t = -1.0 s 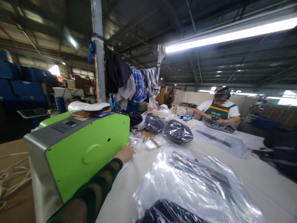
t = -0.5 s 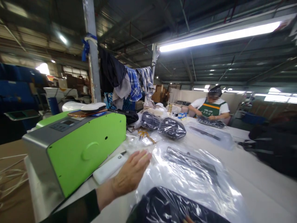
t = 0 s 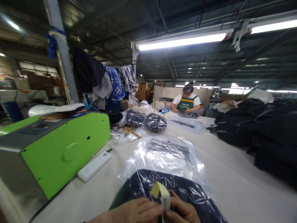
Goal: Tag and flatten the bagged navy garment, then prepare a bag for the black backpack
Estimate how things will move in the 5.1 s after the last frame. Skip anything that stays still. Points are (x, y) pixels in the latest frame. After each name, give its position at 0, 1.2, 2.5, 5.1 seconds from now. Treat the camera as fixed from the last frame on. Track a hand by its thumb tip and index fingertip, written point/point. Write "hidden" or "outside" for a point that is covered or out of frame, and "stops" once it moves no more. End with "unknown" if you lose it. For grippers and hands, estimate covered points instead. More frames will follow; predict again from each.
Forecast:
white barcode sticker: (166, 202) (164, 214) (167, 215) outside
yellow sticker backing strip: (159, 190) (166, 212) (169, 213) (102, 152)
left hand: outside/(163, 215) (170, 221)/outside (170, 218)/outside (158, 220)/(158, 221)
right hand: (166, 213)/(159, 209) (168, 217)/(162, 203) (173, 206)/(170, 219) (173, 219)/(166, 217)

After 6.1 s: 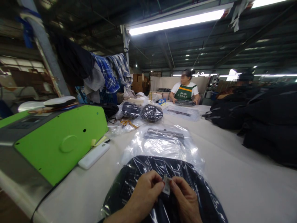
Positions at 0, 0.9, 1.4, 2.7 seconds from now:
white barcode sticker: (167, 186) (163, 168) (163, 169) (165, 171)
left hand: (163, 183)/(161, 187) (160, 164)/(160, 166) (161, 166)/(162, 169) (161, 167)/(161, 168)
right hand: (171, 182)/(169, 183) (154, 204)/(148, 203) (154, 206)/(148, 206) (155, 205)/(149, 205)

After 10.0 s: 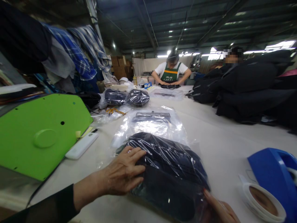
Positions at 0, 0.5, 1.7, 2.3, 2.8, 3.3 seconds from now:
navy garment in clear plastic bag: (164, 175) (162, 175) (153, 169) (153, 168) (155, 171) (160, 174)
left hand: (143, 176)/(143, 172) (160, 177)/(170, 175) (156, 170)/(176, 160) (157, 170)/(175, 161) (158, 173)/(176, 161) (162, 177)/(177, 162)

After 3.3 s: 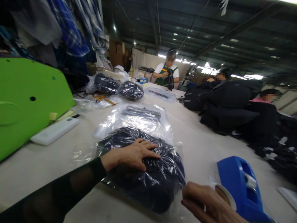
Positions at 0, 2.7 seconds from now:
navy garment in clear plastic bag: (142, 169) (143, 160)
left hand: (144, 172)/(161, 159) (108, 146)/(101, 145)
right hand: (184, 201)/(181, 207) (159, 175)/(161, 158)

